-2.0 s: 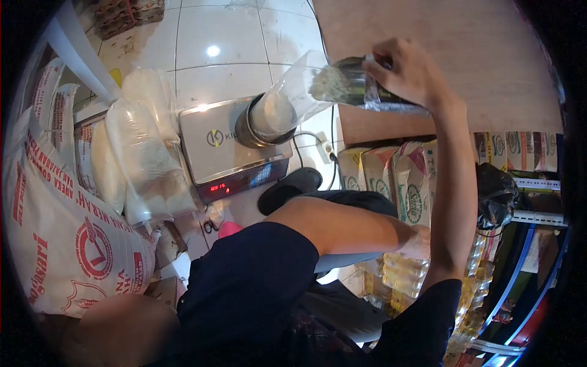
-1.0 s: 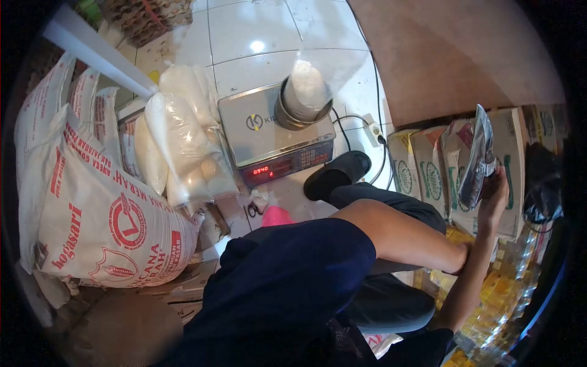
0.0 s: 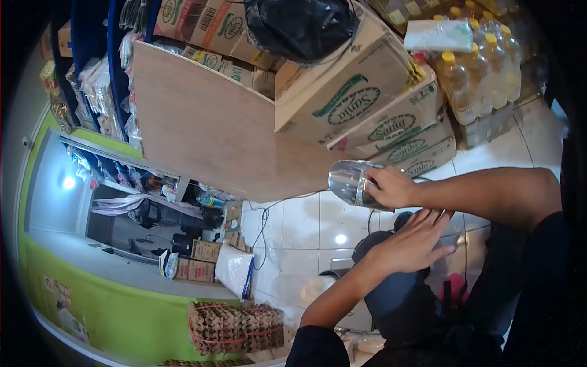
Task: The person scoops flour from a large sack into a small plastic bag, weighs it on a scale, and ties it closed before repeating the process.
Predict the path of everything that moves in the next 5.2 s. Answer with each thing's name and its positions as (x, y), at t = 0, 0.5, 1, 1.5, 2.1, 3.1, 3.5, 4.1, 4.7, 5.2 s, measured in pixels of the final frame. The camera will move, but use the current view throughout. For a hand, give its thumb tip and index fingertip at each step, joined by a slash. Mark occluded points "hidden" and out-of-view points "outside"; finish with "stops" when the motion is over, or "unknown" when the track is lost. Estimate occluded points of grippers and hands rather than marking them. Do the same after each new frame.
metal scoop: (356, 183) (352, 174) hidden hidden hidden hidden (488, 97) (263, 265) (251, 288) hidden
left hand: (450, 248)/(448, 205) (450, 227)/(455, 199) (451, 222)/(457, 211) (448, 213)/(452, 204) (434, 210)/(436, 200) (414, 222)/(412, 208) (443, 211)/(443, 205) (441, 185)/(440, 172) (437, 175)/(436, 157) (426, 188)/(427, 181)
right hand: (370, 186)/(370, 181) (370, 170)/(375, 169) unknown

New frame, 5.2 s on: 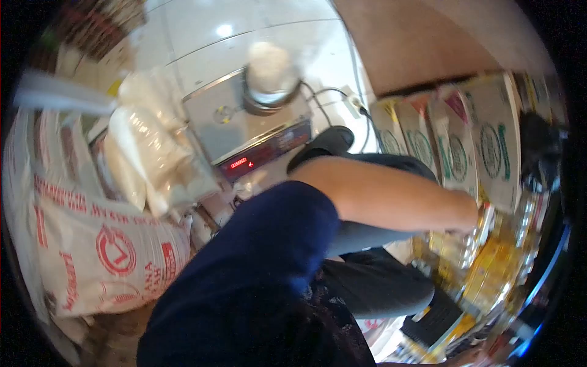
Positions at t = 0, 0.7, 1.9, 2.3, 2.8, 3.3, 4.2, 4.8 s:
metal scoop: hidden hidden (375, 341) (378, 339) (379, 334) (398, 344) (492, 106) (333, 8)
small clear plastic bag of flour: (271, 66) (271, 66) (271, 66) (271, 66) (271, 66) (271, 66) (271, 66) (286, 69)
left hand: (456, 229)/(458, 227) (442, 224)/(445, 215) (443, 222)/(448, 215) (444, 225)/(449, 214) (444, 220)/(449, 212) (444, 223)/(448, 213) (223, 90)/(231, 57) (252, 45)/(263, 43)
right hand: (482, 340)/(480, 339) (365, 313)/(363, 315) (378, 344)/(373, 349) (382, 342)/(375, 348) (381, 339)/(375, 342) (401, 350)/(395, 352) (522, 118)/(518, 132) outside

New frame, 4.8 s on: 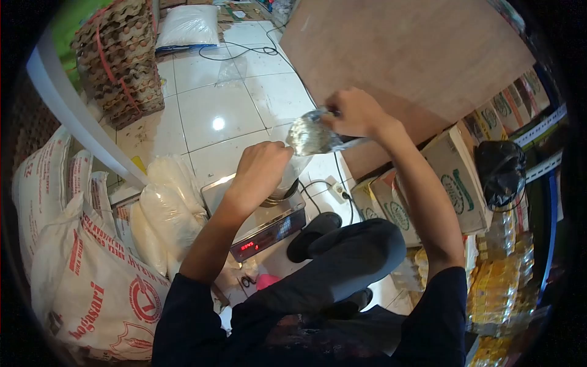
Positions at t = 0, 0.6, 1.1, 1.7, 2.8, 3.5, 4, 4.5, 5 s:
metal scoop: (319, 134) (377, 129) (436, 246) (398, 262) (382, 267) (374, 272) (372, 271) (383, 276) (435, 288)
small clear plastic bag of flour: (290, 172) (295, 173) (311, 171) stops
left hand: (276, 161)/(281, 159) (290, 163)/(290, 162) (439, 224)/(440, 218) (441, 246)/(439, 242) (426, 243)/(425, 235) (416, 265)/(421, 258) (415, 262)/(419, 254) (422, 272)/(423, 263) (408, 267)/(408, 257)
right hand: (329, 116)/(338, 114) (405, 120)/(409, 116) (449, 248)/(444, 251) (409, 273)/(413, 265) (386, 267)/(386, 271) (378, 278)/(381, 278) (378, 275)/(380, 277) (393, 285)/(394, 282) (451, 297)/(451, 293)

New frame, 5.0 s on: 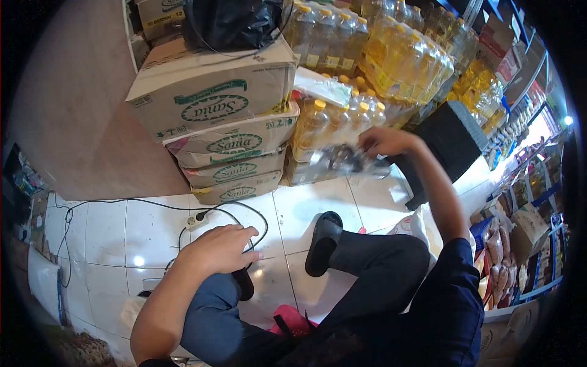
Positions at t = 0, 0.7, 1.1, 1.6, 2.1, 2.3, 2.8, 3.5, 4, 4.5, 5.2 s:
metal scoop: (347, 161) (360, 85) (374, 94) stops
left hand: (258, 256)/(253, 236) (238, 265)/(226, 251) (238, 273)/(230, 258) (232, 246)/(226, 233) (200, 241)/(193, 227) (222, 241)/(216, 225) (281, 269)/(270, 249) (266, 280)/(259, 252) (267, 275)/(259, 250) (258, 278)/(250, 251) (256, 279)/(249, 253)
right hand: (368, 155)/(363, 150) (373, 82)/(382, 71) (325, 167)/(325, 144) (325, 189)/(325, 178) (329, 187)/(329, 177) (325, 190)/(325, 178) (310, 209)/(310, 198) (311, 236)/(312, 226) stops

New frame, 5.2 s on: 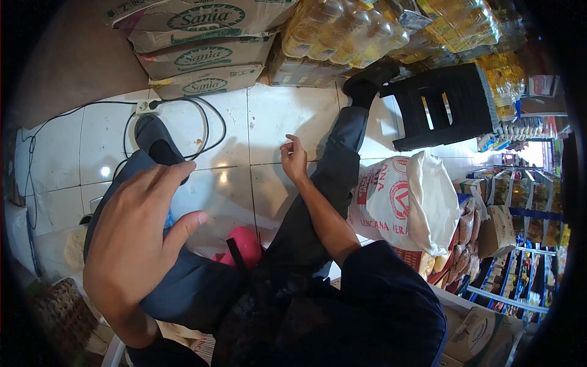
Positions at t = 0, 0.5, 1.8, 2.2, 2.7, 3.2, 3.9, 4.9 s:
left hand: (193, 217)/(185, 170) (195, 216)/(186, 166) (191, 237)/(172, 204) (184, 266)/(187, 253) (157, 263)/(161, 241) (181, 239)/(166, 223) outside (55, 241)/(54, 241)
right hand: (286, 149)/(288, 136) (280, 152)/(283, 140) (279, 151)/(276, 154) (290, 156)/(286, 157) (377, 198)/(390, 109) (253, 207)/(228, 150) (284, 238)/(261, 192) (267, 191)/(247, 143)

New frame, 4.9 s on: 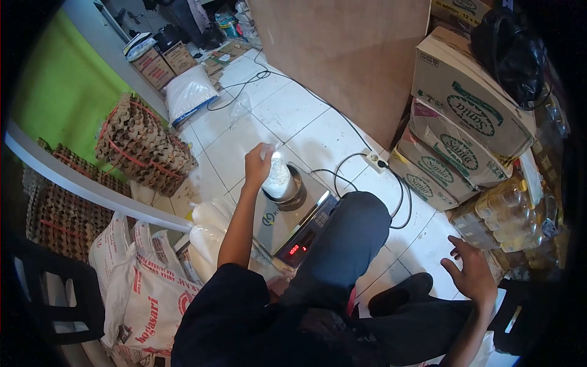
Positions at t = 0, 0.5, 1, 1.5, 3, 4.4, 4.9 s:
small clear plastic bag of flour: (276, 174) (281, 184) (276, 178) (269, 166) (410, 258) (419, 259) (424, 253)
left hand: (273, 149)/(270, 148) (282, 177)/(280, 170) (278, 159)/(274, 158) (252, 114)/(260, 124) (422, 249)/(423, 250) (428, 255)/(428, 254) (432, 256)/(428, 252)
right hand: (446, 263)/(454, 239) (447, 259)/(454, 236) (449, 259)/(457, 238) (454, 255)/(462, 235) (478, 252)/(482, 245) (441, 262)/(442, 263) (435, 263)/(436, 262)

